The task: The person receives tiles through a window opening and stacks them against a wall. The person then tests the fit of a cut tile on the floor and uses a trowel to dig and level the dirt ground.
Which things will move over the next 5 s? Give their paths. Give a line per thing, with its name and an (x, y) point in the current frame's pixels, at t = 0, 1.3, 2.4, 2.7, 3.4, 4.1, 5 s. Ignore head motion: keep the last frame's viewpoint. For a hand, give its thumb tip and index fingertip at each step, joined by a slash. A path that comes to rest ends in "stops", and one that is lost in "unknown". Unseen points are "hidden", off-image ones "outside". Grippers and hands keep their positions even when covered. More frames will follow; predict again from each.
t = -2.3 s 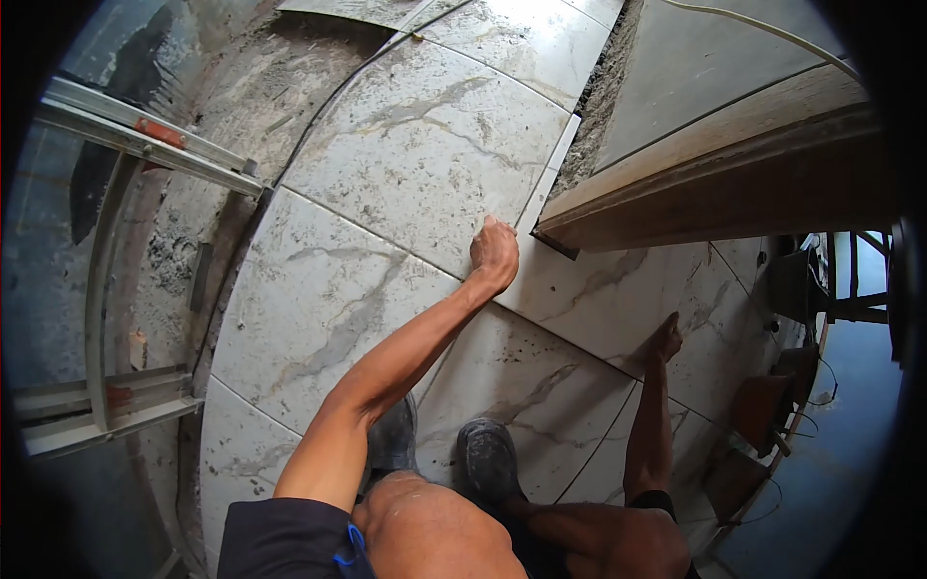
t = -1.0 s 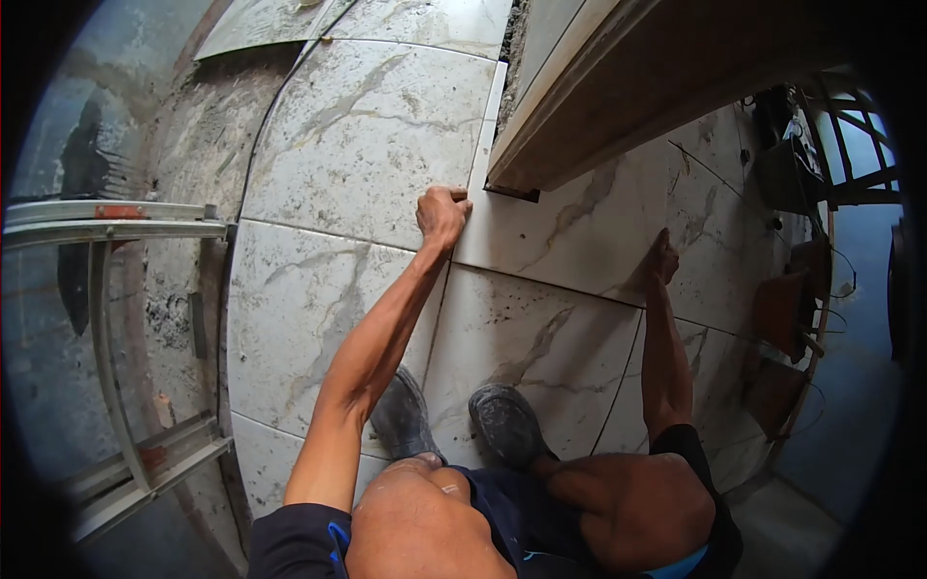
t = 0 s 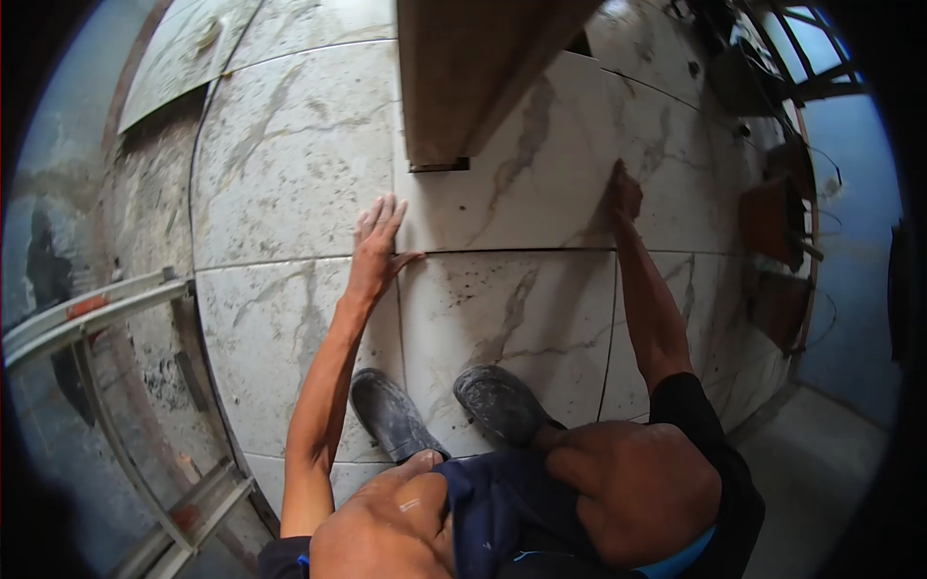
notched white marble-pattern tile: (514, 174) (513, 186) (513, 187) (512, 187) (514, 186) (509, 184) (547, 159)
left hand: (418, 254)/(402, 202) (413, 253)/(386, 207) (413, 256)/(385, 208) (412, 256)/(384, 209) (411, 255)/(382, 208) (411, 254)/(382, 207) (415, 251)/(392, 208)

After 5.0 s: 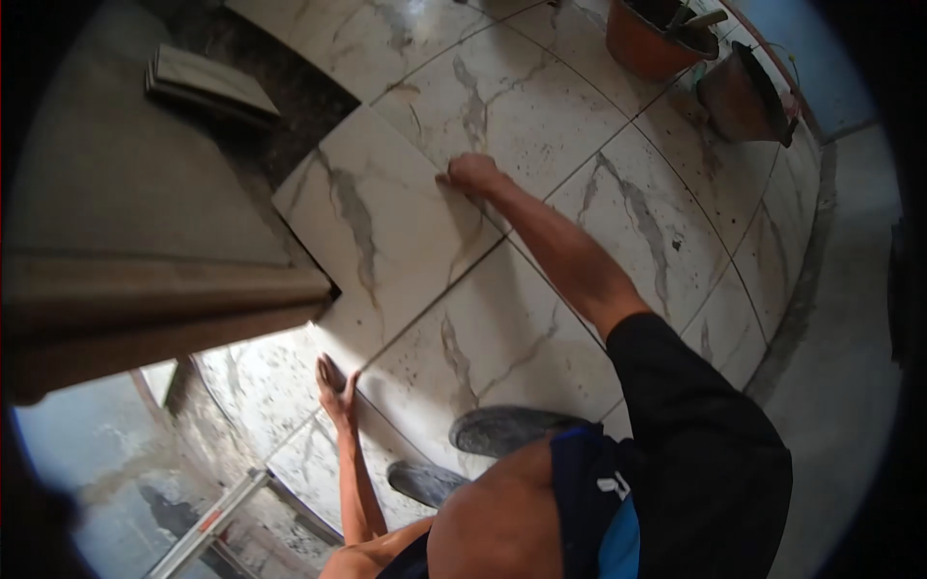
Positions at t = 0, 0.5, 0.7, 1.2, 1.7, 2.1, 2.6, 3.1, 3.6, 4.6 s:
notched white marble-pattern tile: (380, 232) (377, 224) (379, 235) (373, 243) (369, 238) (352, 253) (373, 270) stops
left hand: (355, 373)/(319, 359) (343, 360)/(318, 357) (334, 362)/(316, 358) (330, 369)/(315, 358) (330, 371)/(315, 358) (329, 373)/(316, 357) (330, 381)/(319, 359) (326, 379)/(317, 359) (324, 376)/(314, 360) (326, 369)/(318, 364)

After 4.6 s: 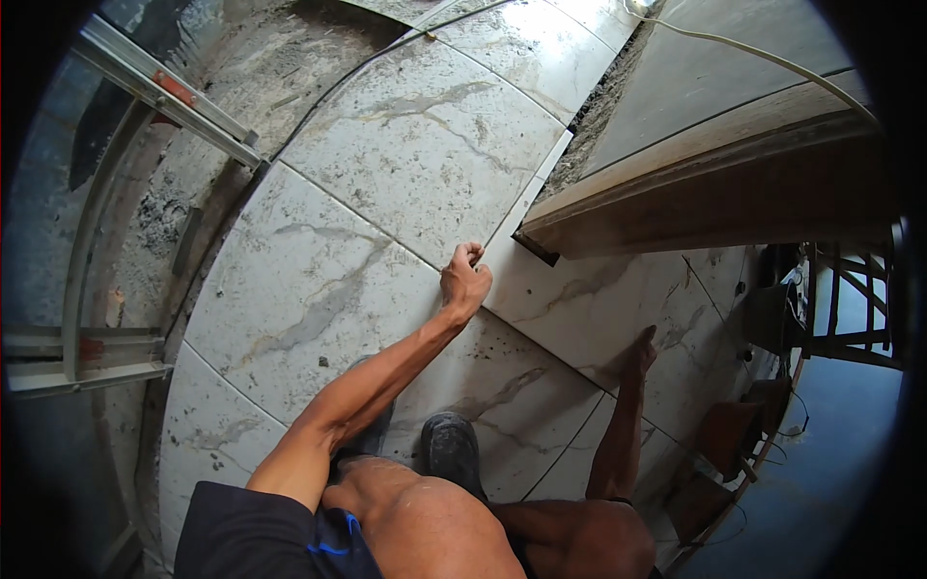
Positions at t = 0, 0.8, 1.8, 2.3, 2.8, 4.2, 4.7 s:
notched white marble-pattern tile: (582, 300) (581, 307) (560, 371) (568, 424) (652, 507) (761, 273) (744, 266)
left hand: (480, 265)/(477, 249) (479, 269)/(472, 255) (444, 359)/(438, 350) (443, 431)/(434, 418) (514, 464)/(504, 439) (773, 234)/(765, 223) (752, 222)/(745, 213)
right hand: (653, 325)/(633, 334) (654, 334)/(634, 339) (633, 409)/(612, 415) (602, 468)/(592, 473) outside (633, 258)/(619, 246) (622, 272)/(608, 254)

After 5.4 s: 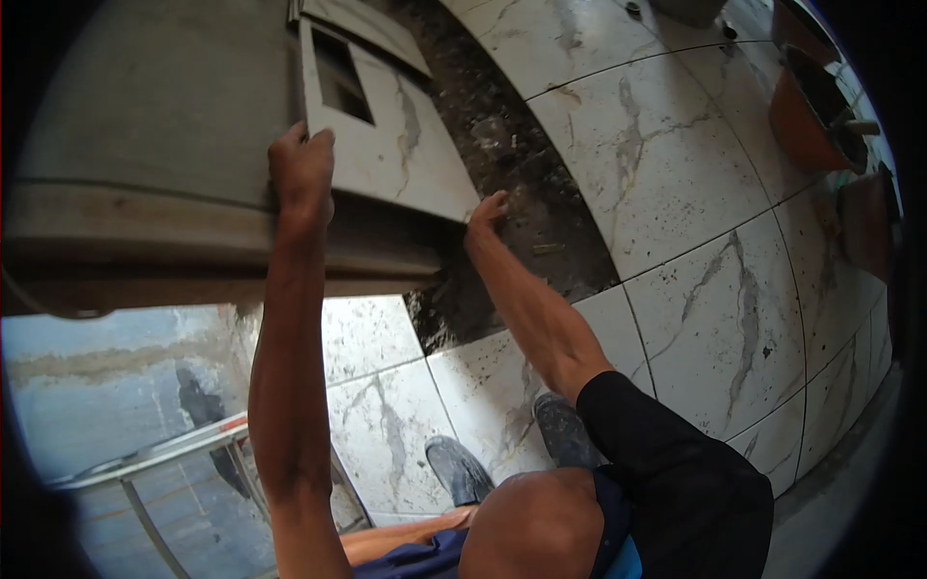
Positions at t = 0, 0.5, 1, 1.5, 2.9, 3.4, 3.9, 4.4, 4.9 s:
notched white marble-pattern tile: (388, 133) (390, 132) (390, 150) (402, 147) (384, 155) stops
wooden-handled steel trowel: (855, 127) (855, 127) (855, 127) (855, 127) (855, 127) (855, 127) hidden (797, 101) (556, 157)
left hand: (328, 132)/(332, 129) (324, 140)/(303, 127) (325, 149)/(320, 117) (333, 146)/(327, 130) outside unknown
right hand: (502, 190)/(493, 199) (466, 196)/(459, 202) (451, 197)/(459, 194) (495, 225)/(492, 222) (822, 458)/(811, 464) (870, 151)/(866, 142) unknown

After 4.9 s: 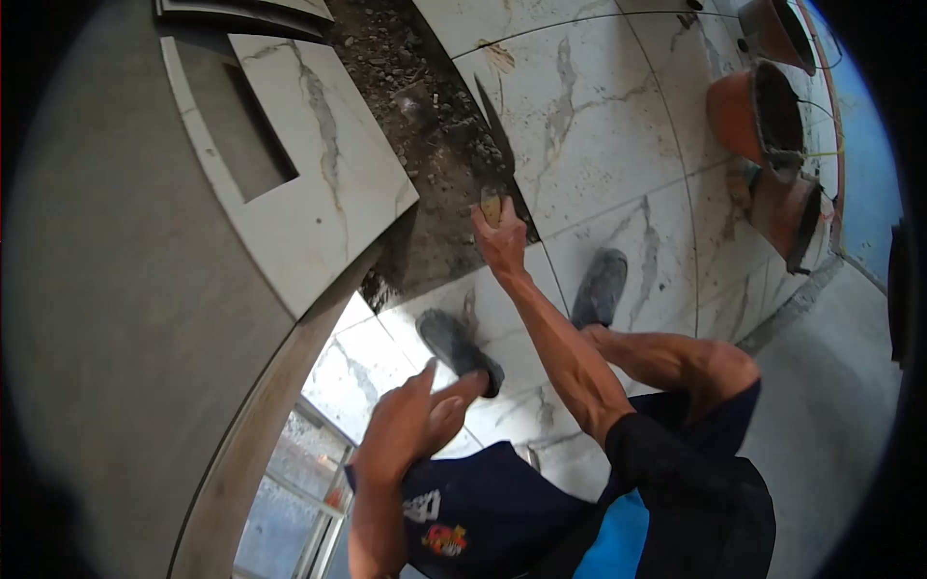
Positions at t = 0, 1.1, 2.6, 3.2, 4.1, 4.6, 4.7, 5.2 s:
wooden-handled steel trowel: (495, 152) (453, 146) (426, 74) (437, 91) (444, 85) (424, 81) (449, 94) (433, 83)
left hand: (452, 401)/(438, 361) (426, 327)/(407, 277) (456, 318)/(434, 308) stops
right hand: (481, 217)/(494, 217) (449, 192)/(465, 194) (425, 134)/(448, 127) (437, 137)/(458, 134) (433, 125)/(452, 120) (432, 136)/(455, 130) (438, 135)/(459, 130) (439, 137)/(462, 134)

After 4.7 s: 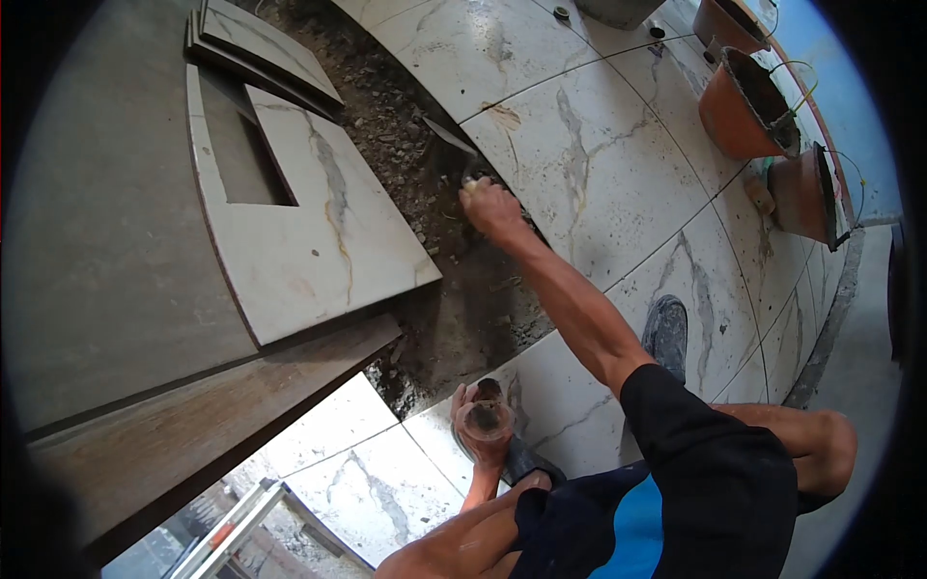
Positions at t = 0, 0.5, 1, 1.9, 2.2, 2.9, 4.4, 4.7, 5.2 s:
wooden-handled steel trowel: (461, 151) (442, 132) (461, 156) (479, 171) (487, 183) (474, 163) (499, 194) (508, 202) (533, 181)
right hand: (455, 193)/(476, 190) (456, 188)/(479, 188) (463, 195)/(485, 196) (474, 212)/(496, 212) (492, 234)/(514, 228) (472, 211)/(494, 211) (496, 247)/(515, 245) (508, 254)/(528, 255) (517, 255)/(533, 254)

